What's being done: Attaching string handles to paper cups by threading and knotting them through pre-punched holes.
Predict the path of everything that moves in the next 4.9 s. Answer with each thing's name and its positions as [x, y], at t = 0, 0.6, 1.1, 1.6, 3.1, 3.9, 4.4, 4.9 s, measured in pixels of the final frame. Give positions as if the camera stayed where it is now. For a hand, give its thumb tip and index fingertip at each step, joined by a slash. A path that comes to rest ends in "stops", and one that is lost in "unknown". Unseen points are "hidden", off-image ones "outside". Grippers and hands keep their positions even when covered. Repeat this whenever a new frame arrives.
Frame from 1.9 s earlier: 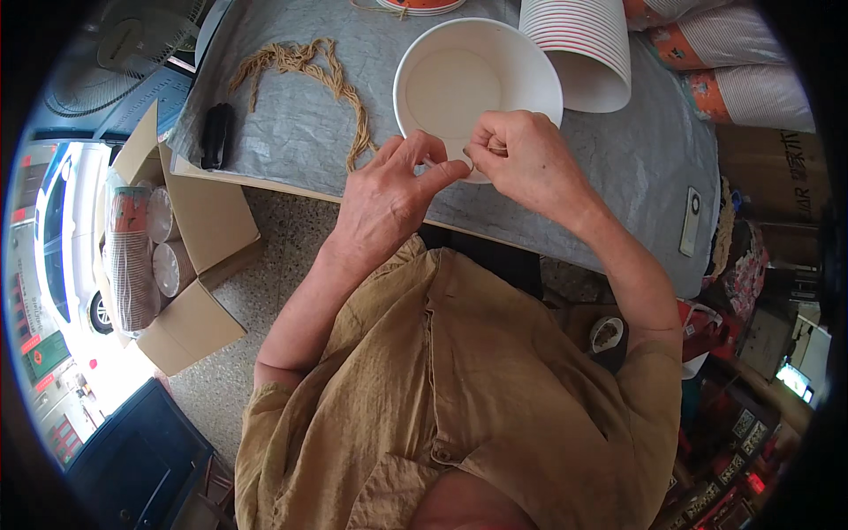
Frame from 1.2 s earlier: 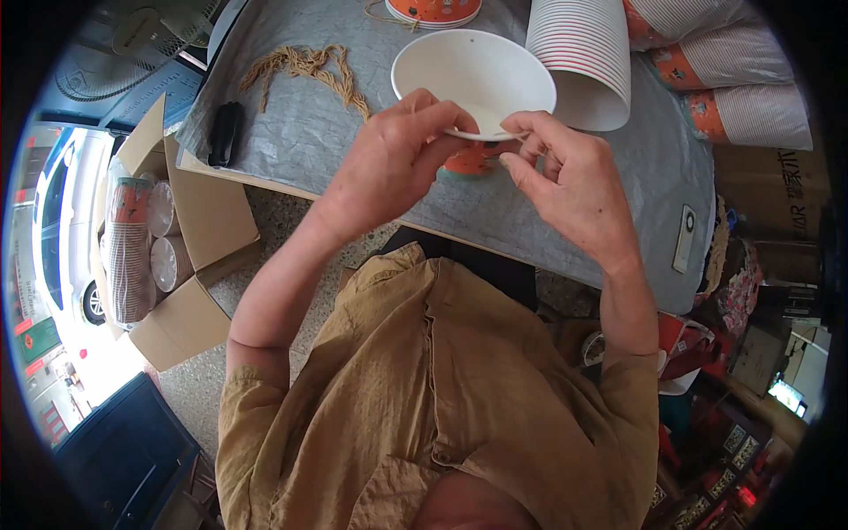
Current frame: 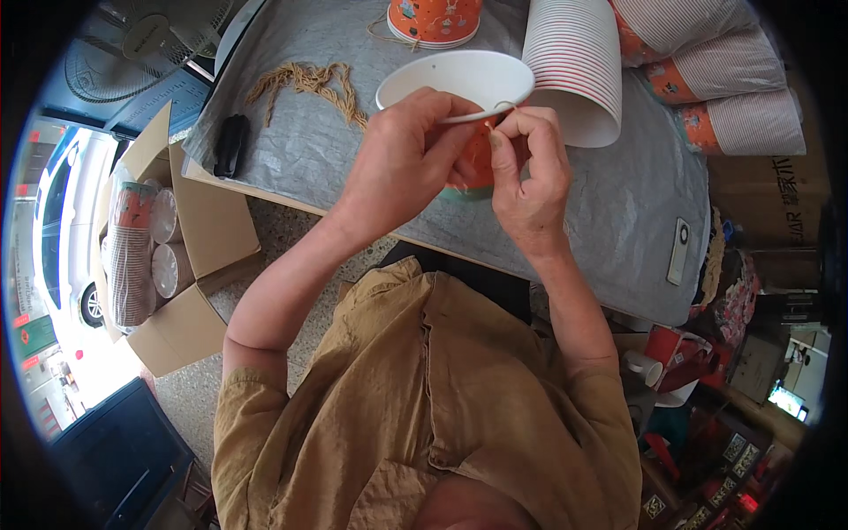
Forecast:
orange paper cup with white inside: [460, 117] [444, 92] [452, 89] stops
piece of tan string: [501, 111] [496, 174] [536, 192] [541, 176] [531, 156] [510, 157] [501, 155] [499, 155]
left hand: [472, 134]/[475, 120] [437, 151]/[445, 124] [528, 180]/[508, 194] [540, 163]/[520, 185] [510, 159]/[512, 164] [498, 170]/[504, 157] [488, 166]/[493, 143] [482, 164]/[486, 156]
right hand: [491, 133]/[503, 128] [531, 187]/[522, 189] [551, 199]/[549, 196] [550, 185]/[549, 172] [559, 149]/[551, 153] [520, 148]/[512, 153] [511, 151]/[503, 158] [509, 150]/[500, 158]

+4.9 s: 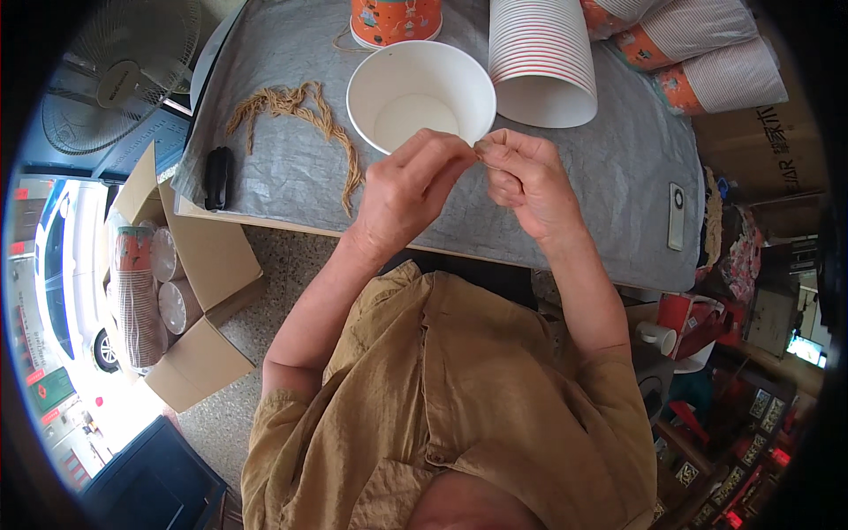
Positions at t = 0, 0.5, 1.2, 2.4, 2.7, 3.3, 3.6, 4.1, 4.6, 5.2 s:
left hand: [462, 162]/[464, 153] [458, 147]/[460, 133] [458, 146]/[458, 143] [465, 148]/[463, 141] [462, 152]/[460, 143] [462, 155]/[463, 153] [463, 152]/[463, 148] [463, 165]/[459, 161] [465, 160]/[459, 156] [468, 154]/[469, 144]
right hand: [486, 144]/[478, 153] [484, 132]/[473, 145] [482, 136]/[474, 148] [485, 145]/[477, 147] [483, 145]/[476, 148] [482, 139]/[472, 143] [481, 150]/[472, 150] [476, 164]/[475, 160] [495, 147]/[481, 148] [492, 142]/[483, 145]

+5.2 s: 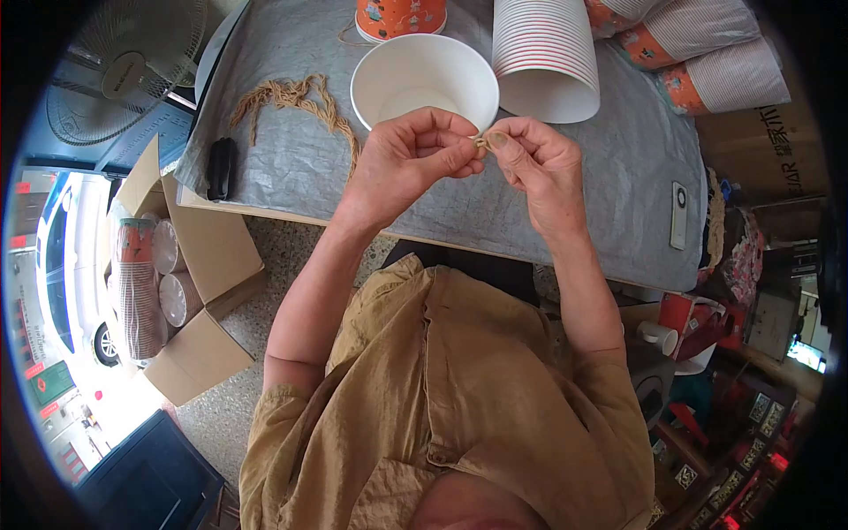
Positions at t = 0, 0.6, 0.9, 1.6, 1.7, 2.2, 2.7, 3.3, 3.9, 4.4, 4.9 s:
orange paper cup with white inside: [424, 82] [424, 82] [424, 82] [428, 92] [429, 92] [439, 94] [432, 98] stops
piece of tan string: [481, 142] [496, 142] [514, 135] [549, 174] [559, 174] [568, 165] [553, 170] [541, 172] [483, 157] [481, 198] [555, 191]
left hand: [470, 144]/[472, 134] [471, 149]/[472, 132] [491, 156]/[495, 137] [476, 163]/[483, 151] [468, 160]/[475, 149] [463, 164]/[457, 151] [550, 243]/[544, 207] [469, 210]/[466, 209] [460, 205]/[456, 203] [470, 199]/[466, 197] [378, 143]/[378, 116]
right hand: [494, 133]/[486, 135] [521, 117]/[512, 121] [542, 111]/[532, 109] [598, 183]/[587, 186] [618, 188]/[605, 189] [645, 181]/[631, 178] [603, 181]/[583, 183] [592, 178]/[580, 181] [553, 174]/[553, 155] [491, 205]/[490, 199] [599, 177]/[595, 174]

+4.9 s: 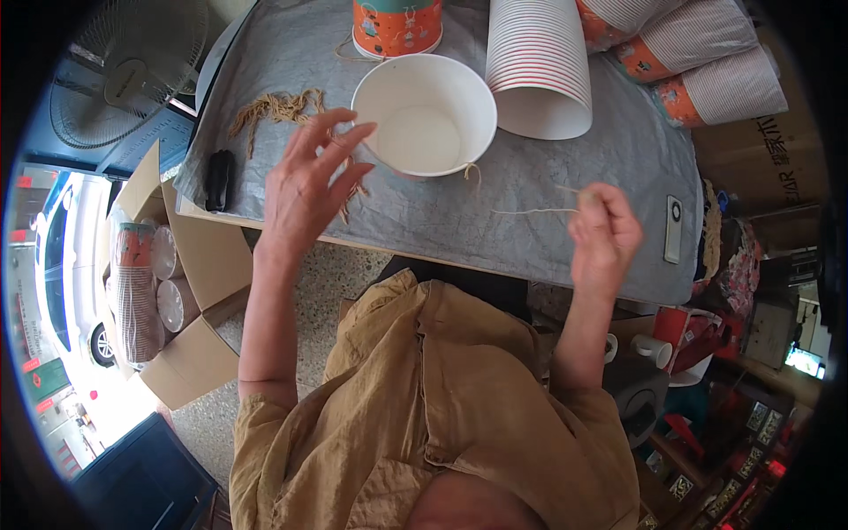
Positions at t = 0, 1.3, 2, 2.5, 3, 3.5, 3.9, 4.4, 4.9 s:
orange paper cup with white inside: [424, 115] [447, 160] [451, 174] [453, 173] [454, 168] [453, 165] [427, 150] [433, 153] [440, 151]
piece of tan string: [543, 209] [473, 162] [459, 172] [457, 173] [460, 166] [463, 163] [432, 169] [428, 158] [455, 179]
left hand: [369, 161]/[369, 135] [408, 230]/[417, 219] [402, 252]/[420, 232] [405, 249]/[422, 232] [415, 241]/[424, 230] [419, 242]/[429, 230] [421, 221]/[434, 212] [436, 223]/[440, 213] [447, 220]/[448, 219]
right hand: [588, 195]/[583, 192] [487, 203]/[493, 207] [453, 226]/[460, 228] [452, 227]/[457, 226] [454, 216]/[464, 219] [452, 221]/[455, 221] [497, 200]/[497, 183] [457, 226]/[453, 229] [478, 204]/[485, 197]

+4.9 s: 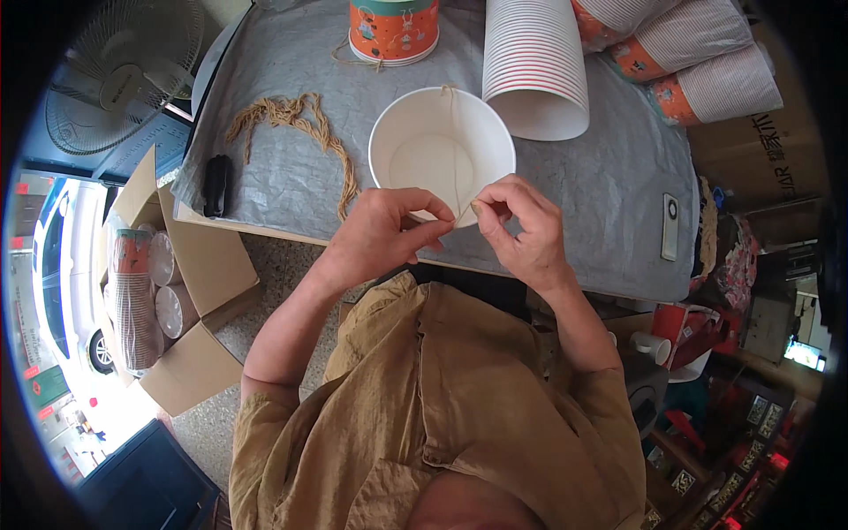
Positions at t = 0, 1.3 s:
orange paper cup with white inside: [441, 155] [441, 134]
piece of tan string: [456, 183] [467, 208]
left hand: [448, 224]/[449, 222] [462, 189]/[468, 170]

